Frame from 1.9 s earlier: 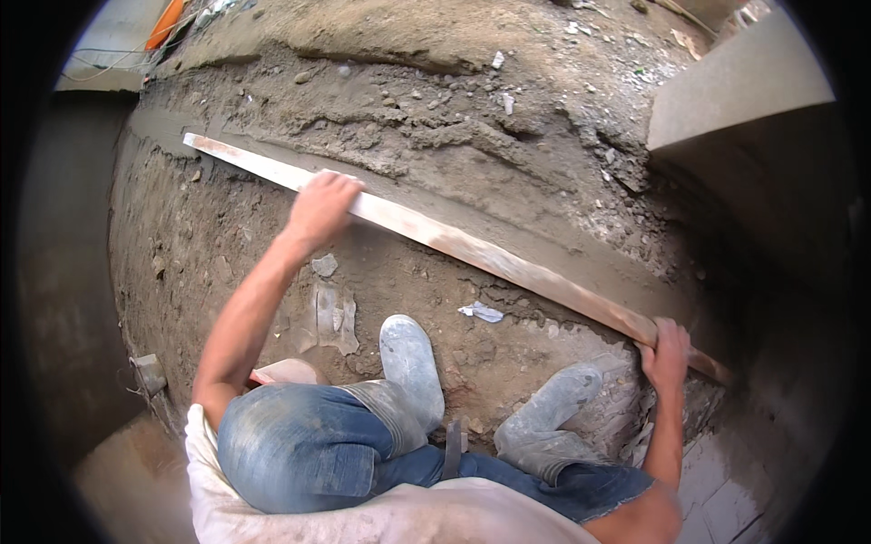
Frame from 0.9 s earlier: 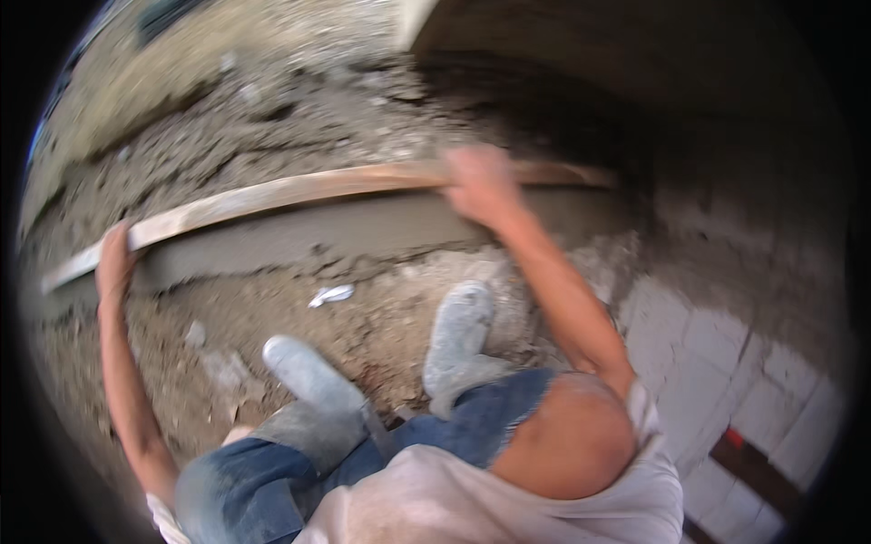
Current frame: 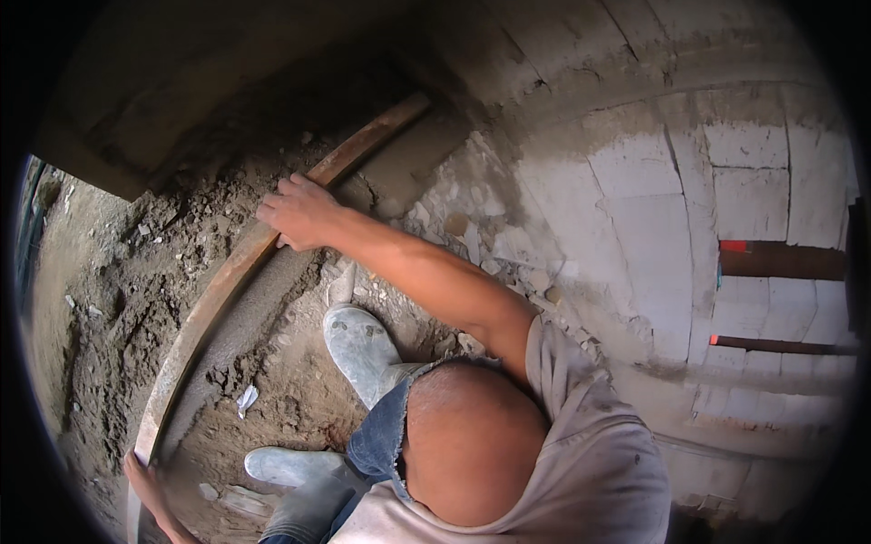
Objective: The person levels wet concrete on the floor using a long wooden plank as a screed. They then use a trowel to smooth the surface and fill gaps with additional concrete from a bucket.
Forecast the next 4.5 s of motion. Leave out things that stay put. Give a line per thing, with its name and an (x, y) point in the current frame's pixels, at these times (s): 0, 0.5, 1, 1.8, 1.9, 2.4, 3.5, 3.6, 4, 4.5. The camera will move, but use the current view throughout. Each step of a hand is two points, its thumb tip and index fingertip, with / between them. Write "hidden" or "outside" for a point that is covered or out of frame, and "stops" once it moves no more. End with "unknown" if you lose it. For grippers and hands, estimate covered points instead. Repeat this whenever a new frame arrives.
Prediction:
long screed plank: (218, 295) (227, 294) (234, 290) (239, 292) (236, 291) (232, 290) (215, 355) (203, 359) (205, 381) (159, 420)
left hand: (149, 465)/(130, 447) (154, 459)/(135, 442) (163, 456)/(143, 436) (166, 450)/(145, 432) (165, 450)/(144, 432) (162, 453)/(141, 434) (174, 454)/(153, 434) (165, 466)/(146, 448) (173, 457)/(155, 444) (148, 477)/(136, 471)
right hand: (288, 240)/(273, 219) (309, 230)/(292, 209) (324, 218)/(311, 196) (330, 211)/(313, 190) (328, 211)/(313, 189) (320, 208)/(307, 187) (349, 220)/(328, 198) (314, 231)/(292, 209) (339, 237)/(315, 217) (270, 273)/(238, 259)

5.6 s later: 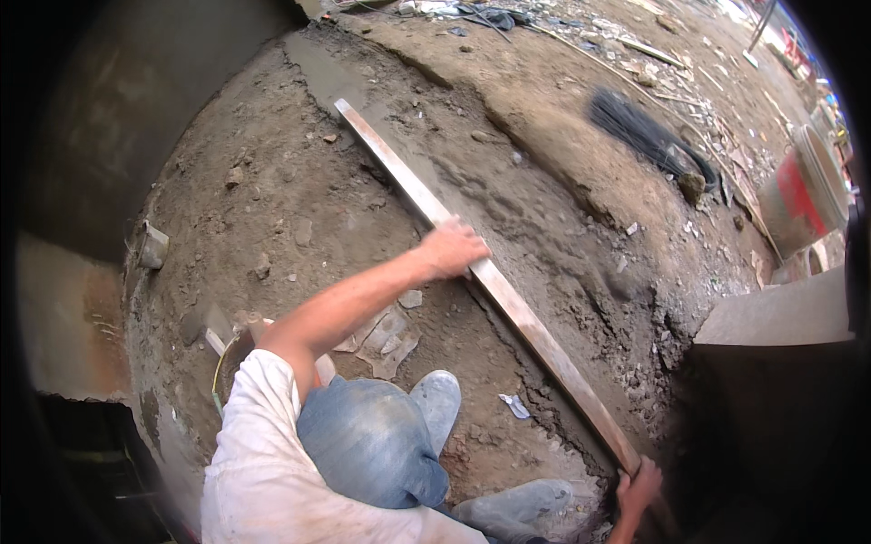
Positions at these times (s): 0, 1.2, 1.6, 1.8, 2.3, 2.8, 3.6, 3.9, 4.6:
long screed plank: (497, 286) (540, 362) (563, 348) (566, 403) (578, 384) (587, 394) (580, 407) (583, 406) (582, 371)
left hand: (467, 270)/(480, 253) (467, 282)/(489, 268) (430, 199)/(454, 190) (435, 251)/(465, 243) (433, 229)/(460, 217) (441, 245)/(467, 233) (452, 263)/(477, 252) (442, 253)/(470, 243) (450, 244)/(474, 232)
right hand: (622, 474)/(642, 457) (629, 491)/(645, 471) (614, 438)/(633, 424) (614, 489)/(634, 475) (615, 459)/(631, 446) (630, 464)/(646, 454) (618, 483)/(636, 471) (622, 479)/(639, 469) (639, 459)/(656, 444)

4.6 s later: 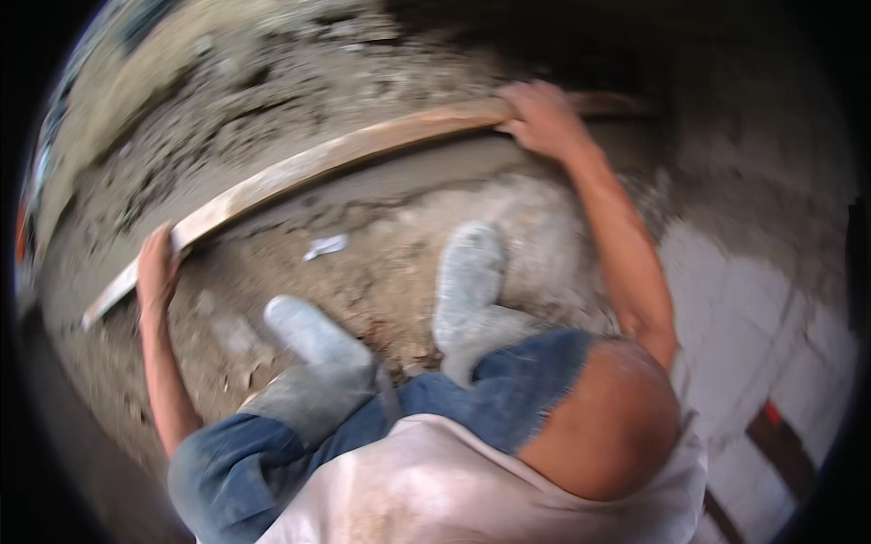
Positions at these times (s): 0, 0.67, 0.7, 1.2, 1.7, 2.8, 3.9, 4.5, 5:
long screed plank: (327, 156) (287, 189) (281, 178) (328, 228) (350, 202) (221, 202) (158, 137) (90, 270) (90, 270)
wooden hand float: hidden hidden hidden hidden hidden (266, 485) (266, 485) (287, 454) (227, 527)
left hand: (173, 257)/(167, 229) (169, 263)/(159, 241) (161, 256)/(152, 234) (189, 291)/(182, 265) (185, 272)/(185, 247) (180, 241)/(173, 221) (213, 447)/(204, 429) (296, 444)/(302, 445) (259, 541)/outside
right hand: (505, 123)/(500, 93) (506, 150)/(495, 117) (494, 140)/(484, 106) (526, 189)/(514, 162) (520, 186)/(517, 161) (505, 143)/(487, 111) (405, 26)/(386, 0) (245, 499)/(237, 511) (178, 492)/(168, 499)

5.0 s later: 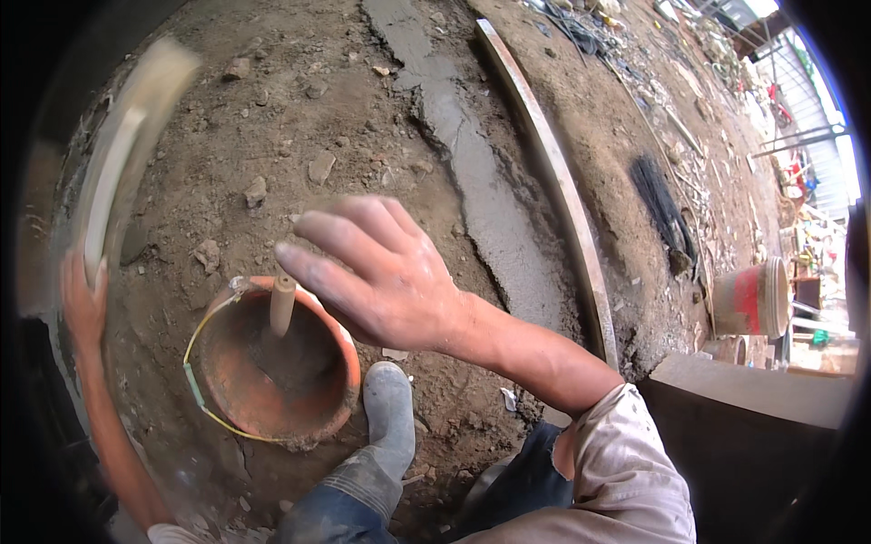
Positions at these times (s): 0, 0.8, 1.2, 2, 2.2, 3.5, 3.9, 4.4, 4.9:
pointed trowel with wooden handle: (280, 324) (294, 346) (316, 387) (492, 132) (483, 142) (465, 140) (448, 223) (303, 368) (368, 247)
wooden hand float: (109, 204) (222, 455) (235, 437) (237, 455) (235, 456) (227, 455) (228, 465) (249, 453) (246, 461)
left hand: (92, 264)/(77, 238) (231, 462)/(225, 471) (250, 446)/(239, 454) (254, 457)/(242, 463) (253, 460)/(241, 465) (251, 464)/(239, 468) (241, 475)/(234, 482) (266, 460)/(254, 470) (265, 465)/(255, 476)
right hand: (325, 290)/(300, 250) (321, 346)/(312, 333) (338, 398)/(346, 389) (485, 158)/(496, 163) (496, 155)/(509, 157) (476, 148)/(483, 166) (482, 250)/(488, 241) (323, 382)/(328, 365) (411, 268)/(409, 273)

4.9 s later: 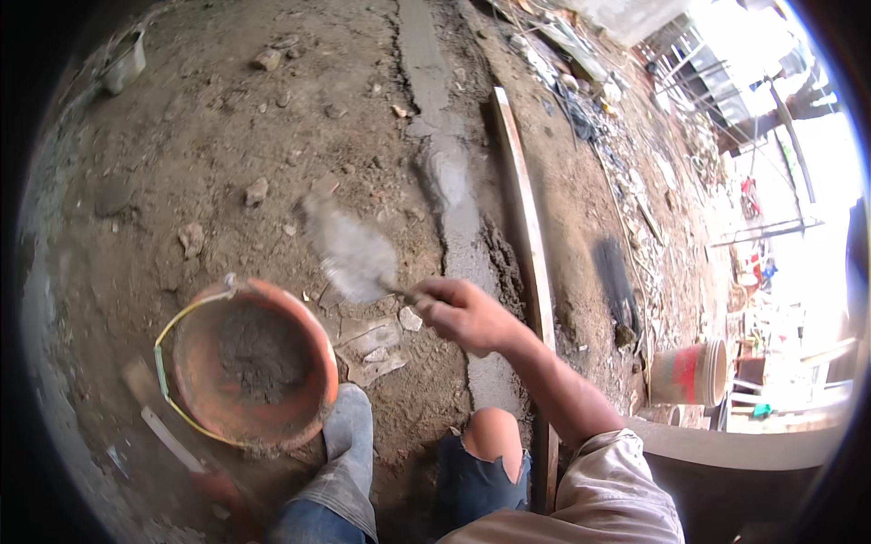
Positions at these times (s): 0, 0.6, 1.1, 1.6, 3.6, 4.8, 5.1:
pointed trowel with wooden handle: (381, 279) (486, 133) (481, 136) (476, 143) hidden (295, 398) (295, 398)
wooden hand float: (184, 452) (151, 438) hidden hidden (111, 257) (477, 294) (467, 237)
left hand: (200, 460)/(188, 468) (185, 467)/(172, 474) (185, 478)/(174, 484) (180, 482)/(170, 489) (67, 343)/(58, 284) (81, 402)/(68, 383) (124, 432)/(113, 420)
right hand: (419, 307)/(411, 310) (471, 152)/(480, 153) (494, 149)/(502, 150) (490, 145)/(494, 158) (290, 464)/(284, 429) (477, 328)/(491, 325) (468, 262)/(483, 260)

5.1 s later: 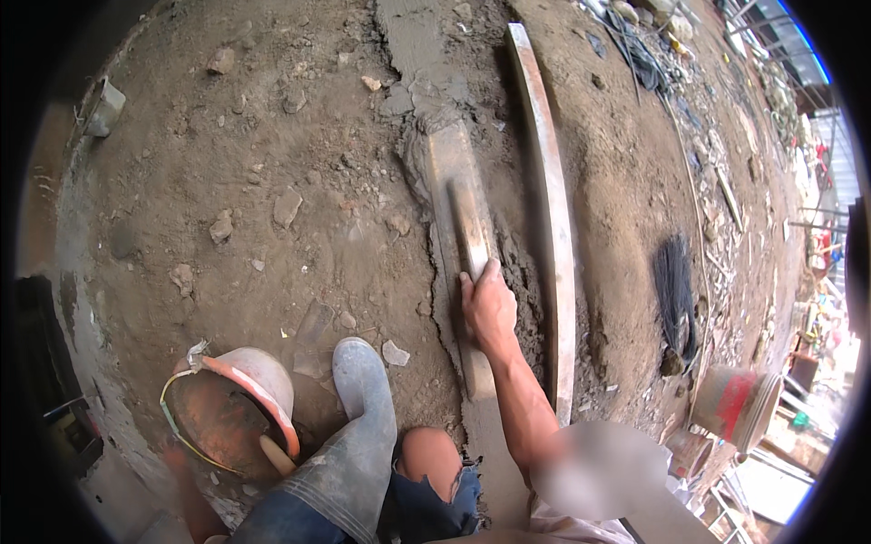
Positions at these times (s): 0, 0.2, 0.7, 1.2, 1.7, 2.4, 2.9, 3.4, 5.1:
wooden hand float: (467, 238) (469, 200) (456, 102) (451, 90) (481, 257) (454, 115) (437, 17) (466, 159) (507, 511)
left hand: (172, 439)/(163, 430) (189, 444)/(186, 440) (198, 477)/(188, 469) (182, 474)/(175, 466) (203, 465)/(197, 462) (213, 481)/(204, 474) (198, 492)/(191, 486) (207, 452)/(209, 449) unknown
right hand: (465, 274)/(491, 265) (467, 228)/(493, 220) (450, 95)/(478, 94) (439, 74)/(459, 71) (481, 305)/(507, 289) (459, 150)/(487, 118) (435, 25)/(445, 5) (472, 184)/(486, 145) (510, 537)/(523, 531)

